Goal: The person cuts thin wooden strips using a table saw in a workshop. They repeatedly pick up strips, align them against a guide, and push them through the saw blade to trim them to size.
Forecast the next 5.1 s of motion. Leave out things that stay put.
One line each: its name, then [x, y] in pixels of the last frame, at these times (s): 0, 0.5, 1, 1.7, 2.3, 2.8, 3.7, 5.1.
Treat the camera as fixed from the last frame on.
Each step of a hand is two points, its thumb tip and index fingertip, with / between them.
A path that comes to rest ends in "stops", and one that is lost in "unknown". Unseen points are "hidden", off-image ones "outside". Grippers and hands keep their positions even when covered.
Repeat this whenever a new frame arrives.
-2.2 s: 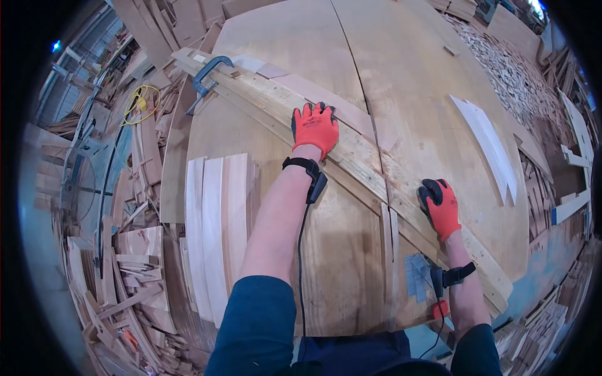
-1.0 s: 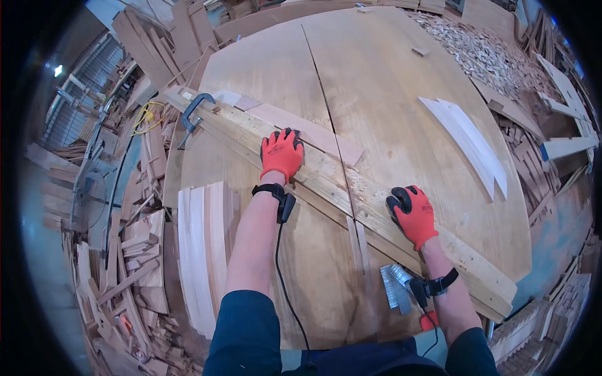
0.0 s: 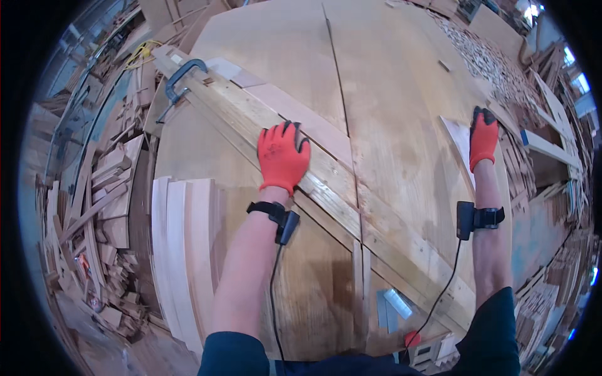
pinkish wooden strip: [301, 118] [296, 123] [429, 182] [467, 196] [477, 202] stops
pale wooden strip: hidden hidden hidden hidden [167, 263] [363, 211] [400, 203] [395, 201]
sliding plywood saw table with clamped guide: [339, 169] [343, 178] [343, 178] [343, 178] [343, 178] [343, 178] [343, 178] [342, 194]
left hand: [303, 141]/[294, 124] [301, 152]/[294, 139] [298, 155]/[292, 141] [195, 271]/[172, 251] [191, 296]/[163, 282] [339, 276]/[315, 244] [286, 217]/[258, 193] [287, 210]/[262, 185]
right hand: [460, 109]/[456, 107] [330, 161]/[336, 133] [434, 237]/[446, 211] [468, 206]/[487, 182] [468, 211]/[481, 188] [355, 252]/[350, 240] [429, 206]/[431, 189] [409, 229]/[413, 210]

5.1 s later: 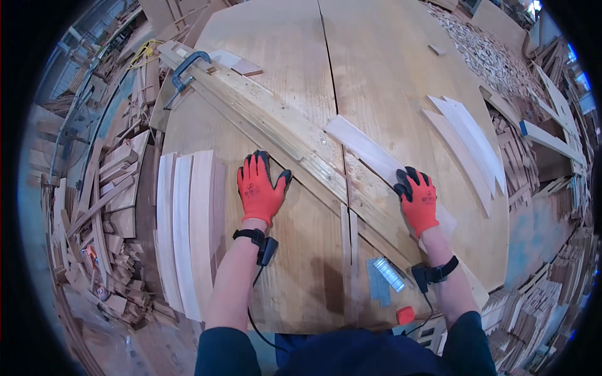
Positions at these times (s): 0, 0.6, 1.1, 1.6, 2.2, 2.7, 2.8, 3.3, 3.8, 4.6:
pale wooden strip: [388, 167] [393, 169] [399, 168] [404, 156] [403, 203] [400, 269] [397, 280] [397, 305] [413, 305] [414, 314]
sliding plywood saw table with clamped guide: [331, 150] [342, 129] [347, 138] [345, 137] [365, 141] [372, 204] [371, 214] [345, 267] stops
left hand: [285, 176]/[261, 153] [289, 170]/[265, 150] outside outside outside/[381, 360] outside outside unknown
right hand: [403, 195]/[406, 176] [395, 190]/[401, 174] [402, 185]/[408, 171] [408, 175]/[413, 161] [395, 212]/[401, 197] [389, 276]/[398, 261] [386, 287]/[395, 272] [387, 310]/[402, 297] [416, 332]/[432, 318] [424, 347]/[440, 331]

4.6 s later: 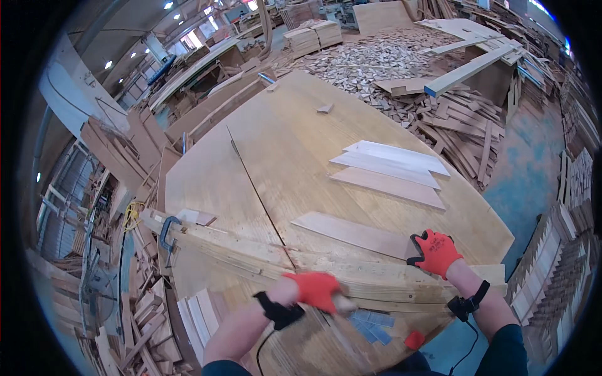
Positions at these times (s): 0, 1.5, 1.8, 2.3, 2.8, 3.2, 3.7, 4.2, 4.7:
pale wooden strip: [359, 236] [239, 232] [248, 230] [249, 232] [254, 237] [248, 235] [254, 240] [263, 262] [277, 309]
sliding plywood saw table with clamped guide: [287, 235] [287, 235] [287, 235] [286, 252] [290, 253] [290, 251] [293, 251] [296, 266] [309, 315]
left hand: [333, 305]/[334, 288] [257, 244]/[249, 235] [253, 241]/[246, 233] [254, 241]/[247, 231] [260, 243]/[254, 232] [261, 243]/[256, 231] [270, 249]/[263, 238] [281, 269]/[272, 257] [289, 313]/[278, 302]
right hand: [412, 264]/[417, 238] [297, 237]/[294, 223] [319, 239]/[319, 230] [346, 274]/[342, 262] [346, 284]/[343, 274] [346, 282]/[343, 272] [351, 286]/[350, 277] [357, 308]/[357, 299] [361, 347]/[364, 340]

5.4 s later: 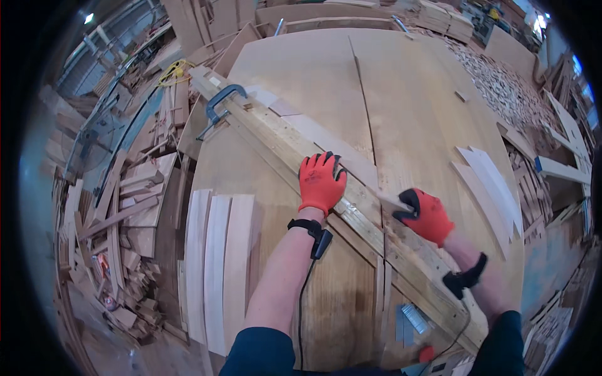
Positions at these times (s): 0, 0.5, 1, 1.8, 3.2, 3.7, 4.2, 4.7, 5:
pale wooden strip: [331, 148] [339, 141] [334, 146] [471, 219] [483, 213] stops
whitish wooden strip: hidden hidden hidden hidden [196, 258] [333, 212] [438, 228] [434, 223] [430, 200]
sliding plywood saw table with clamped guide: [362, 188] [377, 199] [377, 199] [377, 199] [377, 199] [377, 199] [377, 199] [377, 204] [374, 182]
left hand: [345, 170]/[336, 155] [349, 173]/[345, 164] [341, 176]/[337, 166] [344, 176]/[341, 164] [197, 265]/[179, 261] [324, 206]/[312, 195] [317, 230]/[295, 212] [316, 226]/[296, 208] [315, 203]/[297, 186]
right hand: [406, 205]/[411, 191] [359, 173]/[369, 151] [349, 171]/[358, 158] [482, 260]/[497, 238] [443, 265]/[442, 245] [402, 266]/[397, 241] [462, 245]/[464, 225] [442, 244]/[453, 223] [438, 220]/[448, 202]

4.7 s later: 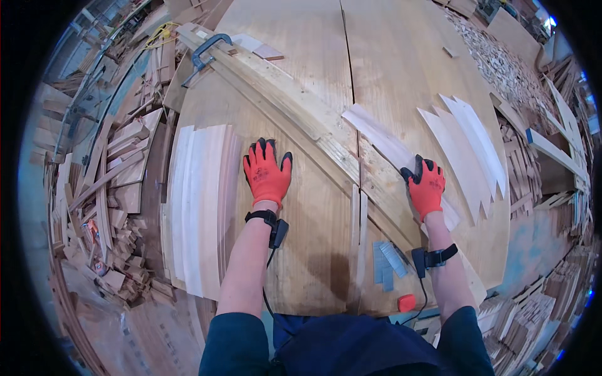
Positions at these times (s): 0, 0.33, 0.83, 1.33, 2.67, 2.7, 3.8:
whitish wooden strip: [401, 158] [397, 136] [390, 88] [387, 60] [395, 121] [396, 120] [410, 157]
sliding plywood saw table with clamped guide: [343, 136] [340, 113] [338, 63] [338, 31] [353, 82] [352, 84] [388, 137]
left hand: [286, 157]/[268, 141] [286, 136]/[269, 121] [289, 88]/[274, 76] [296, 56]/[282, 48] [292, 125]/[276, 111] [291, 129]/[274, 116] [433, 230]/[449, 212]
right hand: [408, 178]/[419, 160] [405, 156]/[415, 140] [394, 99]/[402, 90] [389, 65]/[397, 59] [403, 131]/[415, 124] [405, 132]/[416, 124] [435, 217]/[452, 199]

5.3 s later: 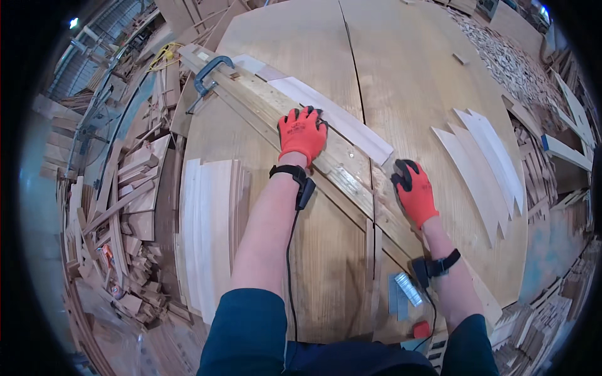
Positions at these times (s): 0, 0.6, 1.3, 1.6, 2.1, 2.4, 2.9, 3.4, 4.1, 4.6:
whitish wooden strip: [334, 115] [331, 70] [322, 32] [325, 30] [328, 44] [326, 67] [323, 105] [320, 117] [397, 163] [450, 195]
sliding plywood saw table with clamped guide: [355, 155] [352, 107] [352, 65] [353, 64] [358, 83] [354, 109] [353, 152] [356, 164] stops
small whitish wooden offcut: hidden hidden [369, 54] [369, 54] [369, 54] [369, 54] [376, 144] hidden hidden hidden
left hand: [322, 124]/[314, 112] [322, 77]/[315, 69] [324, 39]/[318, 35] [325, 38]/[318, 33] [328, 55]/[320, 48] [325, 78]/[314, 68] [318, 121]/[310, 108] [320, 135]/[311, 123] [314, 141]/[307, 129] [311, 141]/[307, 130]
right hand: [395, 175]/[399, 159] [398, 131]/[401, 126] [394, 77]/[398, 77] [395, 74]/[398, 74] [400, 95]/[404, 96] [401, 128]/[404, 127] [379, 154]/[395, 143] [403, 122]/[409, 113] [424, 218]/[434, 186] [454, 242]/[469, 223]

